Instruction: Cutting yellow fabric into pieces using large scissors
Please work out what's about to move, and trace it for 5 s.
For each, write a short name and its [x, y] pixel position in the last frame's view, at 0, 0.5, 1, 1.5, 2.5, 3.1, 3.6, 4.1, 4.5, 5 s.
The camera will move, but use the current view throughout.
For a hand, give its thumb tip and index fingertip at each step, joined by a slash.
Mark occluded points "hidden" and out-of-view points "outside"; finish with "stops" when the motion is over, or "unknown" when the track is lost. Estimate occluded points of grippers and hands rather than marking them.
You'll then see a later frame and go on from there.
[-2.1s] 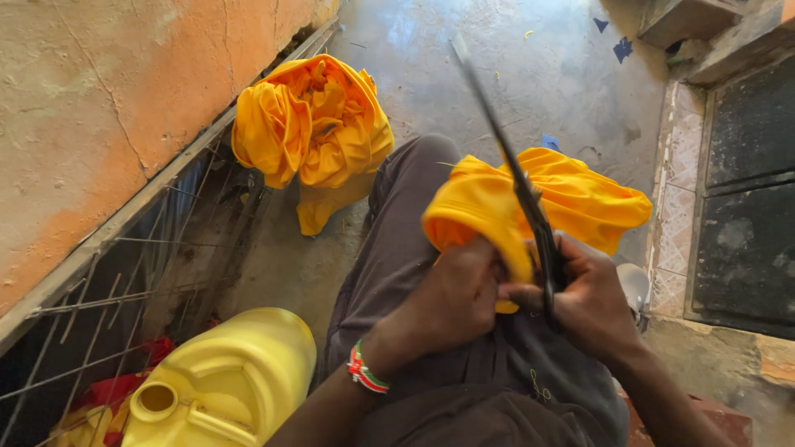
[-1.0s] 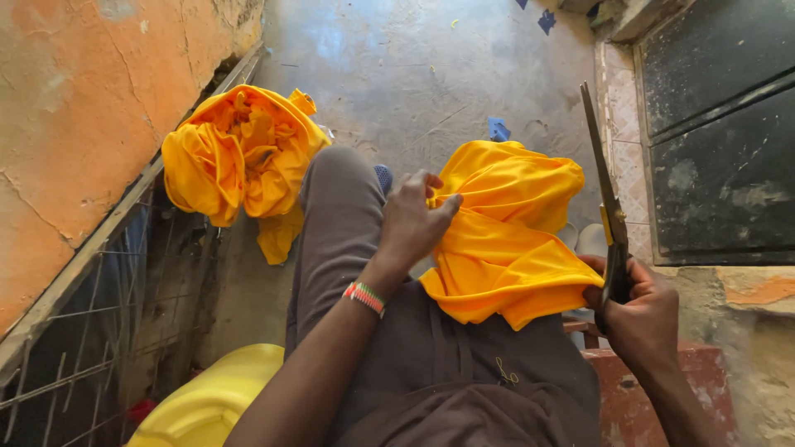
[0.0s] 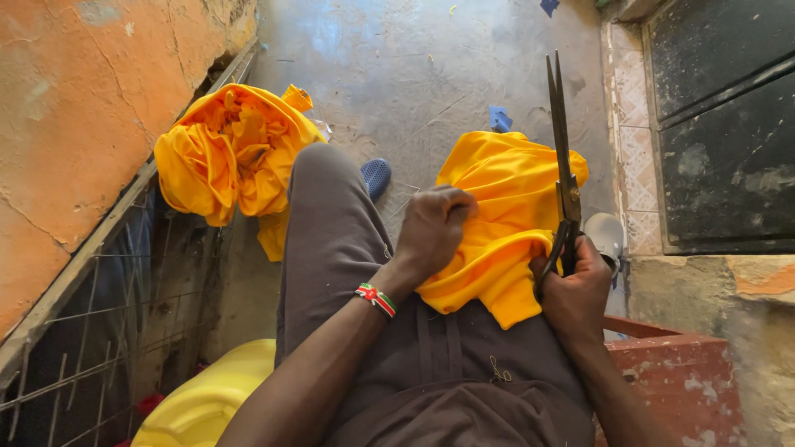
large black-handled scissors: [566, 192] [574, 191] [650, 218] outside [557, 140] [531, 199] [391, 180] [384, 199] [381, 199] [429, 197]
yellow fabric garment: [503, 223] [499, 222] [513, 232] [532, 221] [446, 193] [437, 213] [412, 189] [422, 194] [420, 200] [411, 224]
left hand: [467, 207]/[478, 210] [387, 128]/[361, 97] [502, 142]/[453, 134] [435, 60]/[427, 71] [335, 230]/[342, 226] [321, 242]/[327, 240] [298, 231]/[307, 216] [359, 227]/[368, 229] [350, 235]/[350, 238] [372, 240]/[361, 244]
right hand: [530, 248]/[553, 259] [535, 248]/[554, 259] [590, 278]/[601, 275] [696, 267]/[714, 274] [548, 218]/[573, 207] [521, 284]/[541, 273] [406, 251]/[425, 242] [401, 271]/[412, 268] [404, 266]/[419, 265] [464, 261]/[481, 249]

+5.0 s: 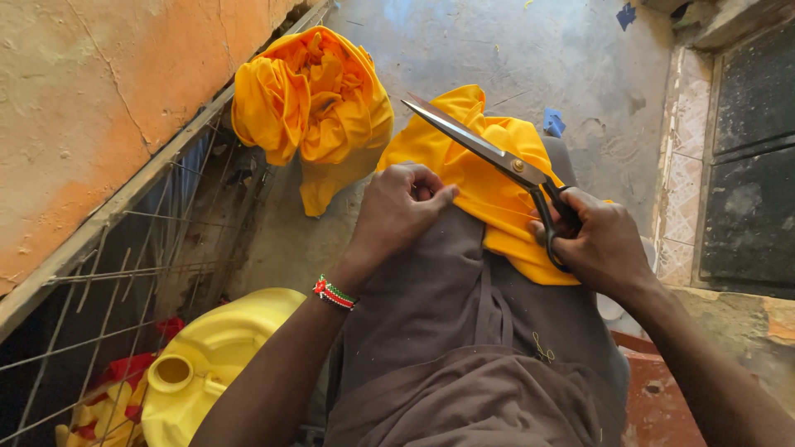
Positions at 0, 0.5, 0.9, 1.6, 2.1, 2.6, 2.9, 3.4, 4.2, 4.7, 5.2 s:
large black-handled scissors: [514, 165] [514, 189] [543, 195] [561, 210] [557, 214] [569, 206] [564, 211] [565, 216] [576, 202] [575, 197] [562, 192]
yellow fabric garment: [494, 186] [493, 201] [505, 201] [517, 210] [508, 210] [513, 207] [515, 213] stops
left hand: [457, 192]/[442, 196] [445, 204]/[440, 201] [431, 201]/[434, 197] [436, 192]/[432, 191] [444, 200]/[459, 194] [437, 187]/[437, 188] [429, 175]/[429, 184] [439, 197]/[440, 193] [427, 188]/[426, 188] [421, 183]/[427, 185] [419, 181]/[429, 177]
right hand: [536, 234]/[556, 225] [530, 258]/[531, 246] [567, 255]/[600, 255] [594, 261]/[625, 265] [586, 275]/[614, 280] [584, 274]/[609, 272] [583, 273]/[619, 270] [596, 271]/[630, 269] [644, 260]/[660, 240] [623, 248]/[679, 238] [620, 245]/[671, 231]

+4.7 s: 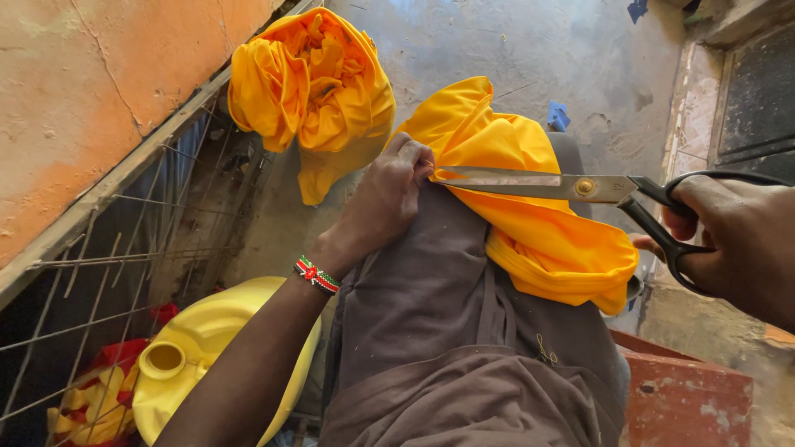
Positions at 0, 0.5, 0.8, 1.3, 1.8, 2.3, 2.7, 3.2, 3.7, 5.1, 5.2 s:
large black-handled scissors: [584, 187] [570, 182] [566, 186] [569, 187] [453, 141] [520, 97] [529, 123] [467, 116] [475, 126] [547, 169] [543, 172]
yellow fabric garment: [519, 209] [521, 207] [521, 208] [516, 206] [474, 174] [506, 170] [513, 182] [503, 199] stops
left hand: [425, 168]/[431, 171] [422, 166]/[433, 162] [419, 168]/[432, 166] [410, 156]/[417, 161] [360, 164]/[353, 201] [392, 113]/[396, 128] [425, 116]/[437, 111] [421, 158]/[414, 123] [404, 157]/[410, 160] [398, 153]/[399, 159] [398, 153]/[400, 162]
right hand: [631, 242]/[690, 233] [628, 238]/[682, 226] [630, 242]/[675, 223] [615, 255]/[680, 231] [465, 216]/[506, 188] [521, 184]/[546, 182] [520, 189]/[549, 195] [462, 181]/[493, 184] [468, 188]/[499, 191] [600, 226]/[646, 213] [591, 230]/[637, 213]

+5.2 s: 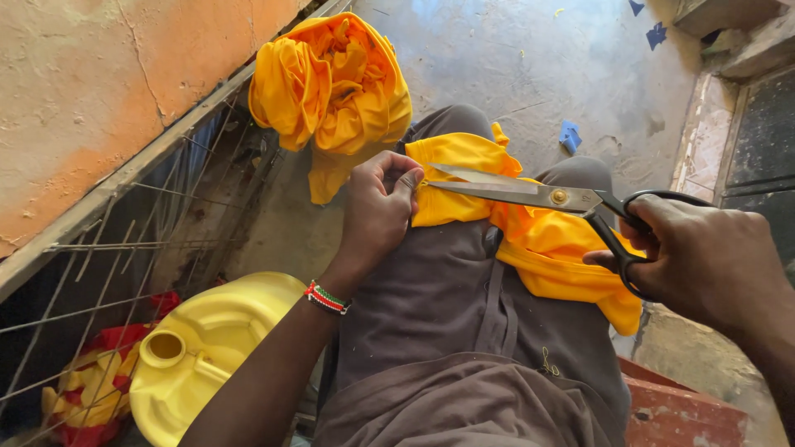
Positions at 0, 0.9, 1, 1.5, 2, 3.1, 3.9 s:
large black-handled scissors: [559, 197] [501, 194] [506, 193] [555, 194] [560, 203] [558, 203] [553, 197]
left hand: [419, 169]/[419, 177] [421, 180]/[419, 185] [416, 177]/[417, 181] [415, 184]/[415, 191] [418, 193]/[420, 193] [413, 195]/[413, 195] [361, 176]/[364, 178]
right hand: [603, 259]/[650, 247] [577, 242]/[577, 229] [558, 242]/[581, 229] [587, 258]/[645, 248] [603, 260]/[654, 240] [627, 254]/[640, 234] [596, 249]/[635, 241]

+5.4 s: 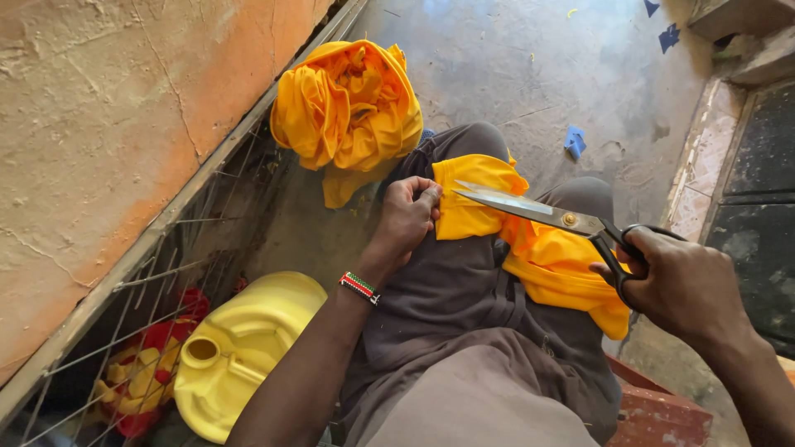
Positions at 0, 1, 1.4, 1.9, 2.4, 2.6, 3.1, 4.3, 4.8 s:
large black-handled scissors: [569, 220] [564, 218] [556, 216] [543, 212] [546, 211] [563, 194] [482, 156] [530, 139] [523, 152]
left hand: [439, 187]/[440, 194] [444, 193]/[443, 201] [445, 193]/[442, 200] [445, 187]/[443, 197] [442, 188]/[443, 193] [417, 197]/[419, 202] [461, 220]/[441, 219] [474, 181]/[503, 138] [485, 212]/[488, 197]
right hand: [598, 273]/[640, 263] [637, 265]/[636, 246] [632, 260]/[629, 244] [601, 242]/[617, 241] [613, 244]/[613, 243] [579, 248]/[617, 245] [472, 228]/[491, 221] [508, 203]/[522, 205] [496, 198]/[509, 201]

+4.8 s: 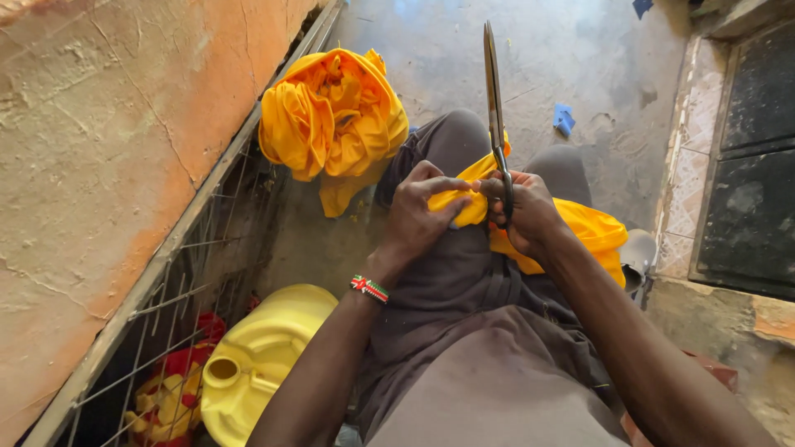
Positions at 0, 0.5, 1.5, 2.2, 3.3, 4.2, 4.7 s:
large black-handled scissors: [497, 137] [493, 141] [481, 141] [551, 207] [487, 143] [497, 158] [515, 187]
yellow fabric garment: [528, 217] [524, 221] [540, 221] [523, 232] [533, 227] [535, 233] [514, 227]
left hand: [468, 199]/[468, 184] [400, 205]/[371, 218] [439, 193]/[443, 192] [437, 180]/[434, 186] [449, 192]/[439, 170] [468, 201]/[460, 203] [466, 224]/[455, 212]
right hand: [478, 185]/[491, 185] [473, 190]/[487, 190] [469, 202]/[483, 201] [587, 273]/[637, 244] [459, 200]/[488, 198] [488, 231]/[503, 223] [527, 246]/[551, 238]

